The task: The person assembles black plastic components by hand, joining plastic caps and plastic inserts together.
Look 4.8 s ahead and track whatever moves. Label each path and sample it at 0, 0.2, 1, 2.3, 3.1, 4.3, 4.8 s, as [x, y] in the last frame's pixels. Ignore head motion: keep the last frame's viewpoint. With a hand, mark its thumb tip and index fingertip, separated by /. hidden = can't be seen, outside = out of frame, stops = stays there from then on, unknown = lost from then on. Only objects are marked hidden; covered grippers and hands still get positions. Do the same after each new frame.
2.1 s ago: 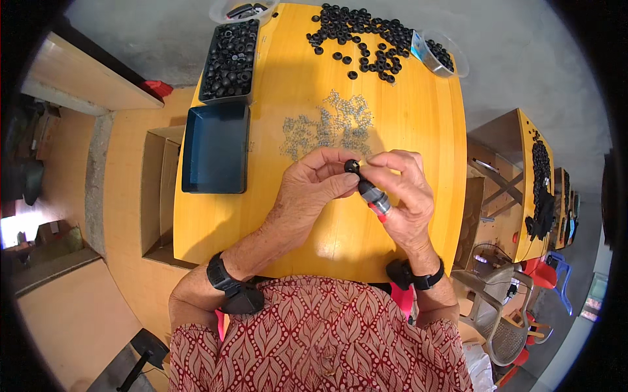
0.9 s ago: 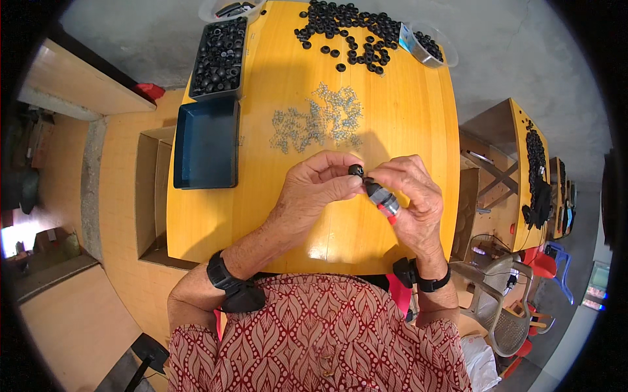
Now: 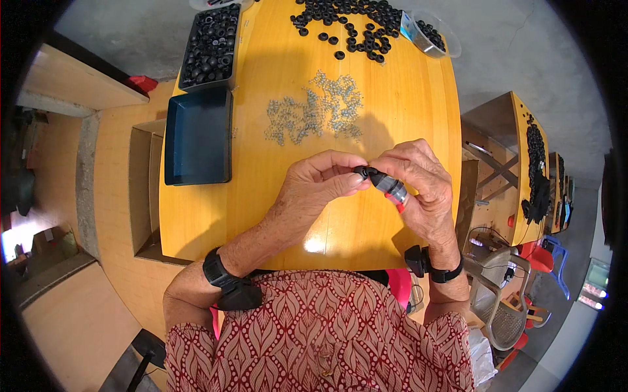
round black plastic cap: [361, 172] [358, 173] [354, 173] [360, 179] [360, 181] [357, 180] [360, 187]
left hand: [356, 180]/[362, 165] [356, 181]/[360, 165] [349, 175]/[353, 167] [352, 177]/[360, 172] [355, 179]/[361, 176] [351, 179]/[356, 173] [354, 186]/[359, 179]
right hand: [379, 184]/[377, 165] [380, 185]/[373, 164] [361, 189]/[361, 161] [366, 193]/[371, 162] [361, 195]/[369, 167] [371, 195]/[375, 155] [378, 198]/[366, 174]

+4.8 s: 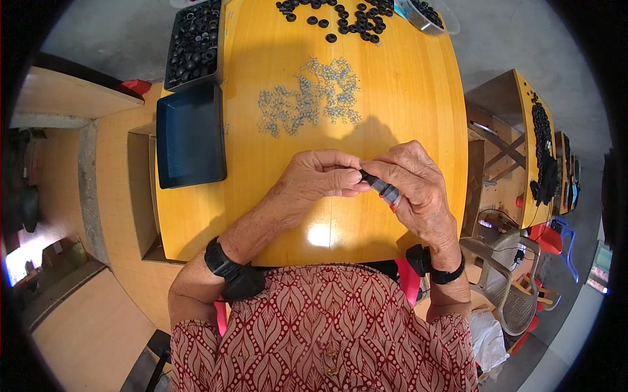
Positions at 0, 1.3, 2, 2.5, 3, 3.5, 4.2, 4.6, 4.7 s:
right hand: [381, 185]/[367, 161] [372, 189]/[373, 167] [367, 185]/[365, 162] [361, 185]/[362, 156] stops

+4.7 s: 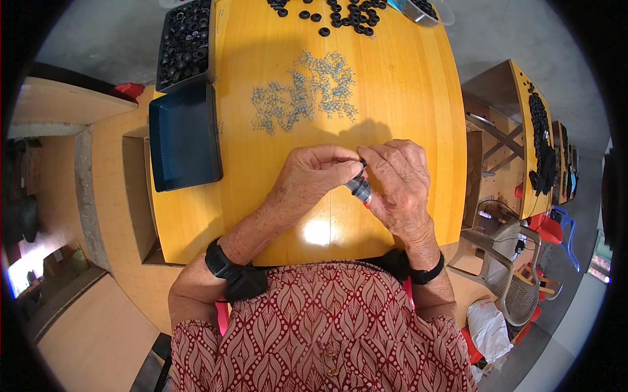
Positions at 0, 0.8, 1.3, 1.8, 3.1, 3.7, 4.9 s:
round black plastic cap: [360, 167] [363, 172] [359, 163] [360, 168] [358, 168] [361, 172] [331, 153]
left hand: [354, 165]/[361, 165] [357, 174]/[360, 176] [355, 164]/[361, 169] [353, 169]/[358, 173] [351, 172]/[357, 164] [354, 167]/[357, 171] [324, 119]/[356, 142]
right hand: [361, 177]/[366, 149] [364, 183]/[368, 159] [359, 179]/[366, 152] [363, 178]/[372, 156] [357, 177]/[367, 163] [363, 181]/[375, 166] [330, 179]/[324, 160]

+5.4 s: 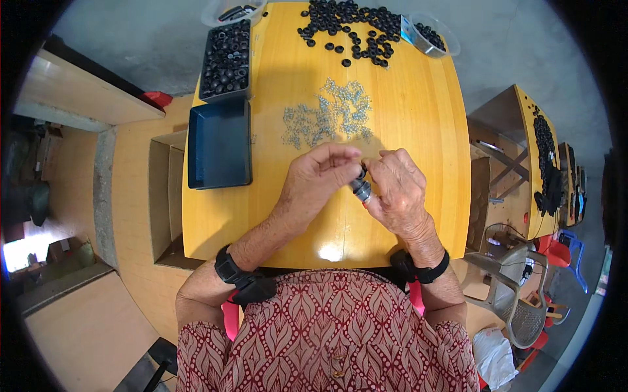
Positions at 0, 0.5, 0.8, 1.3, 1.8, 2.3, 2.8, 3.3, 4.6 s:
round black plastic cap: [362, 171] [348, 165] [368, 161] [381, 157] [349, 159] hidden hidden hidden hidden
round black plastic cap: hidden hidden hidden hidden hidden hidden hidden [338, 52] [323, 166]
left hand: [351, 164]/[357, 155] [340, 169]/[343, 147] [361, 163]/[362, 140] [359, 147]/[368, 140] [340, 158]/[342, 136] [146, 169]/[143, 162] [222, 166]/[229, 153] [296, 159]/[307, 153] [316, 163]/[328, 161]
right hand: [364, 178]/[368, 163] [351, 178]/[354, 151] [365, 173]/[371, 148] [373, 170]/[384, 149] [357, 174]/[358, 145] [381, 151]/[369, 127] [368, 41]/[364, 31] [345, 66]/[345, 53] [352, 97]/[343, 85]

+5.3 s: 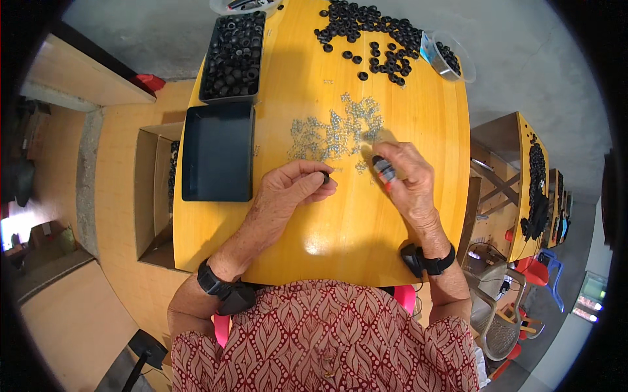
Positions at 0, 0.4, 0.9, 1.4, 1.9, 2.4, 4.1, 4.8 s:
round black plastic cap: [324, 177] [313, 168] [255, 156] [232, 155] [263, 170] [327, 196] [343, 199] [337, 196]
left hand: [317, 175]/[328, 170] [306, 167]/[317, 159] [240, 154]/[259, 139] [217, 155]/[234, 139] [253, 169]/[267, 156] [322, 199]/[329, 183] unknown
right hand: [380, 169]/[375, 151] [399, 187]/[398, 168] [341, 199]/[333, 179] [265, 201]/[262, 188] [291, 216]/[278, 201] [350, 206]/[357, 194] [358, 212]/[360, 204] [354, 217]/[352, 198]

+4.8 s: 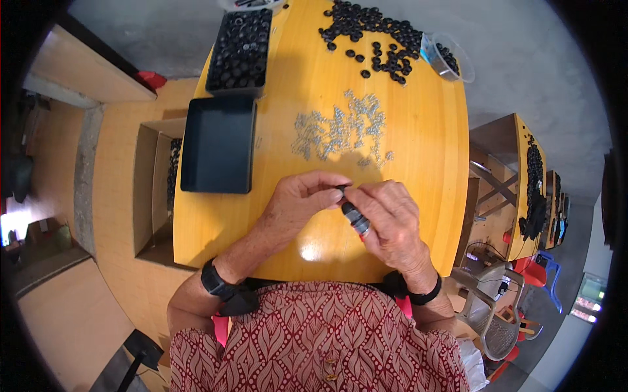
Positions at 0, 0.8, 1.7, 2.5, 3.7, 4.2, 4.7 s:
round black plastic cap: [341, 191] [335, 188] [337, 190] [324, 167] [350, 186] [354, 185] [356, 185]
left hand: [339, 194]/[347, 183] [330, 189]/[339, 181] [332, 191]/[343, 184] [318, 170]/[328, 161] [351, 194]/[354, 177] [356, 196]/[357, 179] [358, 199]/[359, 178]
right hand: [358, 212]/[356, 193] [362, 53]/[353, 37] [330, 46]/[337, 41] [375, 203]/[374, 190] [371, 213]/[362, 185] [369, 210]/[372, 192] [372, 210]/[376, 191]

